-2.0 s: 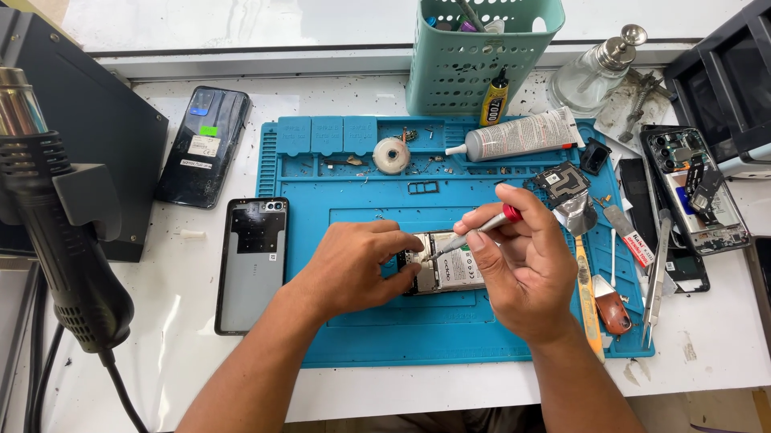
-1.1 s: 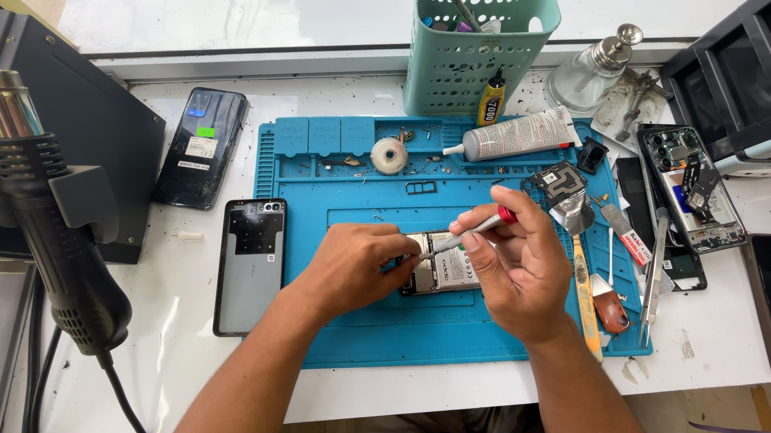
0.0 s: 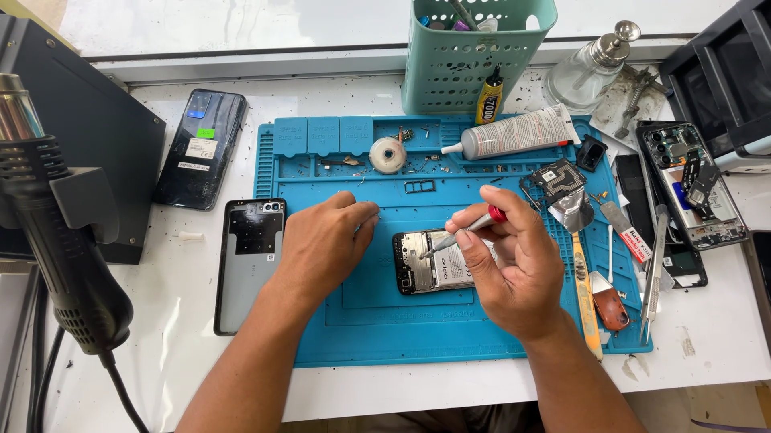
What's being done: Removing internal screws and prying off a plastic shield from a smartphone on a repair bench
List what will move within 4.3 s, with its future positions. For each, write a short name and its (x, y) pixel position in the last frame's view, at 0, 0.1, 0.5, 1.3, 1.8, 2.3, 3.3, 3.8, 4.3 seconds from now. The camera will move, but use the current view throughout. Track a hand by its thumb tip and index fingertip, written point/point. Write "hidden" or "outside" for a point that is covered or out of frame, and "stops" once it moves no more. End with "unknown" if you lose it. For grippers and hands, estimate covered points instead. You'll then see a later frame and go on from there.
silver precision screwdriver with red cap: (465, 232) (465, 232) (466, 234) (477, 226) (482, 224) (487, 225) (496, 224) (524, 218) (536, 204)
silver and black motherboard shield: (417, 263) (417, 263) (417, 263) (417, 263) (416, 263) (413, 265) (292, 135) stops
left hand: (370, 212)/(370, 213) (369, 212)/(369, 213) (385, 218)/(385, 216) (387, 251)/(403, 232) (405, 244)/(402, 236) (399, 250)/(396, 251) (289, 159)/(284, 145) (339, 177)/(340, 163) (431, 302)/(423, 232)
right hand: (464, 238)/(485, 192) (466, 239)/(484, 193) (463, 240)/(481, 194) (478, 231)/(505, 184) (481, 229)/(516, 180) (488, 226)/(526, 180) (497, 223)/(534, 178) (533, 221)/(600, 174) (548, 199)/(596, 159)

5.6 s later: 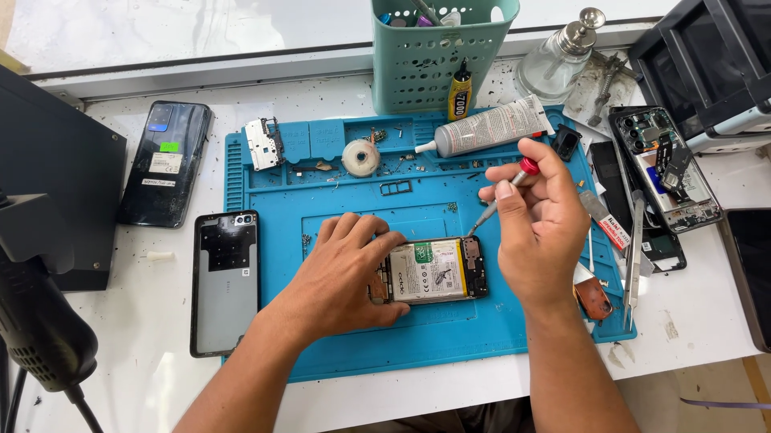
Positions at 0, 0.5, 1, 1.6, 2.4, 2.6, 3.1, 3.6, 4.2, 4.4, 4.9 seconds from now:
silver precision screwdriver with red cap: (501, 200) (498, 201) (490, 210) (492, 215) stops
right hand: (504, 182)/(519, 146) (496, 185)/(510, 154) (478, 209)/(494, 172) (474, 220)/(505, 177) (490, 214)/(508, 177) (499, 214)/(510, 175) (506, 210)/(514, 176) (496, 214)/(512, 180) (493, 215)/(504, 182) (497, 216)/(505, 181) (483, 218)/(508, 177)

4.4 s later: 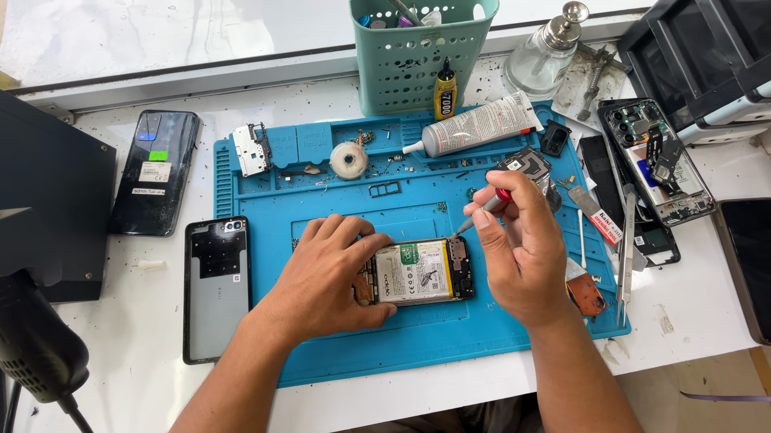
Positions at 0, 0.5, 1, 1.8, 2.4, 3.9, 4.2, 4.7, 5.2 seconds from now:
right hand: (481, 215)/(488, 180) (468, 218)/(490, 176) (465, 218)/(490, 177) (467, 218)/(489, 177) (470, 222)/(484, 182) (485, 212)/(506, 170) (476, 210)/(506, 166) (478, 213)/(510, 165) (472, 216)/(505, 168)

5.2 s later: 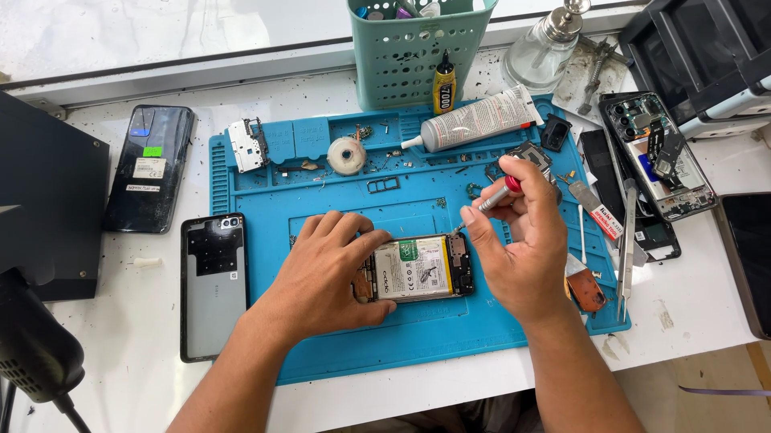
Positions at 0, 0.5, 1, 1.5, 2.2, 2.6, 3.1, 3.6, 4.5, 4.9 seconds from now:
silver precision screwdriver with red cap: (485, 206) (484, 207) (489, 206) (489, 207) (447, 238) (459, 229) (479, 218) (471, 223) (505, 208) (501, 214)
left hand: (383, 308)/(385, 242) (384, 307)/(385, 244) (384, 307)/(385, 243) (391, 294)/(384, 242) (403, 273)/(403, 254) (384, 259)/(383, 256) (339, 222)/(340, 209) (342, 225)/(341, 210) (331, 220)/(337, 212) (337, 222)/(346, 214)
right hand: (472, 212)/(505, 163) (473, 214)/(499, 164) (482, 211)/(510, 161) (483, 211)/(513, 161) (450, 245)/(484, 191) (453, 238)/(486, 189) (470, 225)/(508, 179) (464, 224)/(497, 180) (502, 203)/(524, 156) (497, 205)/(514, 163)

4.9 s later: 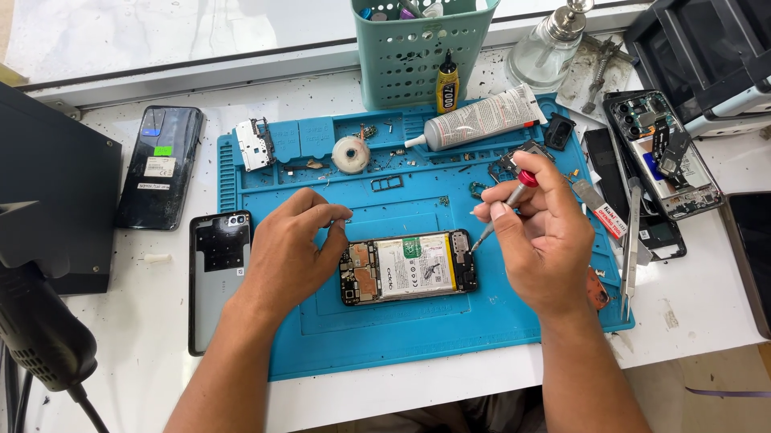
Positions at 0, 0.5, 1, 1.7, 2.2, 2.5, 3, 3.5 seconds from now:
silver precision screwdriver with red cap: (502, 212) (496, 216) (491, 225) (491, 226) (492, 224) (493, 224) (491, 217) (492, 215)
right hand: (498, 203)/(515, 161) (490, 211)/(502, 174) (480, 227)/(488, 190) (482, 226)/(484, 194) (484, 221)/(490, 188) (486, 222)/(490, 191) (479, 226)/(491, 179) (484, 223)/(494, 174)

